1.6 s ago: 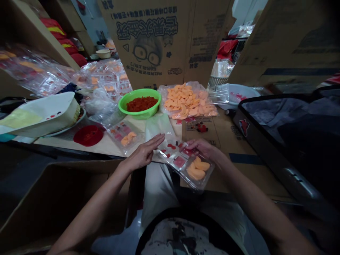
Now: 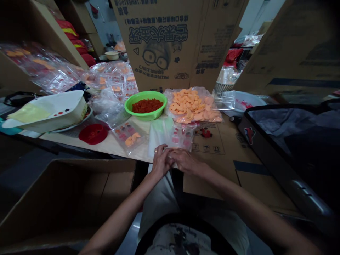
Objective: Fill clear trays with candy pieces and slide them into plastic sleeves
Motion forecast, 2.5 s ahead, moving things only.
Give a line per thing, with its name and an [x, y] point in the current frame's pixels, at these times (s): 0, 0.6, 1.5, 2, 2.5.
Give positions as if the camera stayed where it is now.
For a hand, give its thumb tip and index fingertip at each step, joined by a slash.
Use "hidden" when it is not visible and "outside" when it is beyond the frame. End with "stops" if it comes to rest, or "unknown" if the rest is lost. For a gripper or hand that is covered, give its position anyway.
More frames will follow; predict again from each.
clear tray filled with candy: [181, 140] [165, 134] [129, 140] [125, 137] hidden
left hand: [172, 160]/[173, 151] [167, 151]/[172, 146] [119, 143]/[109, 140] [119, 135]/[118, 134] unknown
right hand: [176, 161]/[171, 161] [171, 154]/[169, 160] [144, 137]/[143, 134] [138, 140]/[135, 135] [143, 144]/[138, 139]

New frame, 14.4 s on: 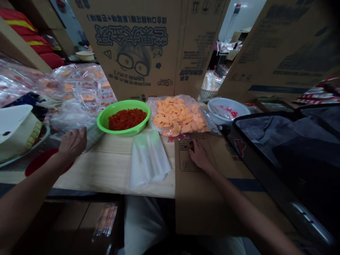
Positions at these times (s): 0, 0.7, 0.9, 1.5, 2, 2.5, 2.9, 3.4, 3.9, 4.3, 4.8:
stack of empty clear trays: hidden hidden [10, 88] [182, 143] [241, 162] [219, 171] [220, 172] [212, 170] [210, 170] [209, 172] [213, 184]
bunch of small red candies: [190, 146] hidden hidden hidden [183, 151] [183, 151] [174, 144] [168, 148] [167, 150] stops
left hand: [84, 136]/[84, 131] [72, 122]/[77, 123] [51, 103]/[59, 101] [172, 150]/[172, 147] [179, 162]/[176, 156] [179, 158]/[175, 152] [183, 147]/[182, 144] [178, 156]/[181, 148] [173, 153]/[174, 151] [196, 168]/[195, 166] [214, 185]/[207, 179]
right hand: [190, 149]/[193, 139] [179, 152]/[178, 144] [178, 155]/[176, 146] [210, 158]/[196, 142] [251, 177]/[248, 158] [208, 182]/[210, 166] [211, 182]/[210, 166] [211, 186]/[213, 167] [205, 190]/[209, 166] [210, 184]/[211, 159] unknown

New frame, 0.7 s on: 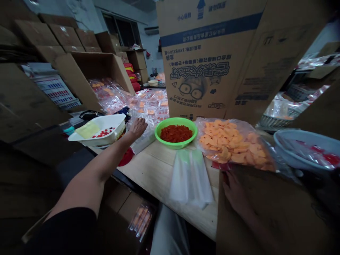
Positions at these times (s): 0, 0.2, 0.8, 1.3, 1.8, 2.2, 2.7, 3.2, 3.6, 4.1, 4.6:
stack of empty clear trays: hidden [127, 104] [242, 173] outside [298, 239] [301, 241] [283, 230] [278, 227] [277, 229] [293, 251] outside
bunch of small red candies: hidden hidden hidden [233, 182] [233, 181] [221, 170] [213, 171] [212, 173] stops
left hand: [144, 127]/[146, 128] [140, 114]/[143, 113] [230, 177]/[228, 173] [226, 194]/[223, 184] [226, 188]/[221, 179] [233, 177]/[231, 173] [225, 185]/[229, 177] [219, 179]/[220, 177] [256, 212]/[253, 208] [297, 253]/[278, 236] [292, 229]/[268, 229]
right hand: [225, 180]/[225, 170] [224, 183]/[222, 172] [290, 208]/[263, 178] outside [273, 244]/[278, 221] [280, 247]/[279, 222] [280, 254]/[285, 225] [267, 254]/[276, 220] [280, 248]/[281, 211] unknown

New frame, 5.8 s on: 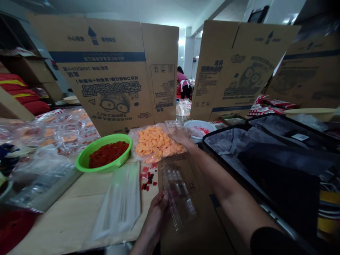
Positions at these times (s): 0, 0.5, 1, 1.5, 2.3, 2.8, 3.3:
empty clear compartment tray: [178, 195] [172, 182] [187, 186] [189, 183] [183, 197] [177, 185] [186, 180]
left hand: [170, 192]/[172, 194] [169, 183]/[169, 185] [177, 191]/[175, 193] [189, 193]/[187, 189] [179, 241]/[184, 221] [131, 227]/[133, 206] [144, 187]/[145, 188]

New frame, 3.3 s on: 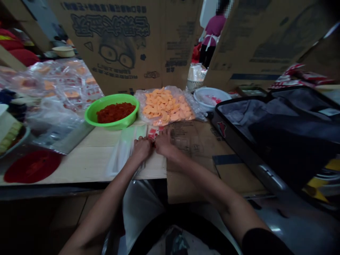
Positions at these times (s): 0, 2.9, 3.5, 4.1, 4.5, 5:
empty clear compartment tray: [190, 142] [174, 154] [168, 159] [168, 162] stops
right hand: [157, 148]/[156, 140] [180, 146]/[178, 143] [177, 151]/[175, 148] [174, 151]/[173, 148] [178, 146]/[175, 145] [173, 149]/[170, 147]

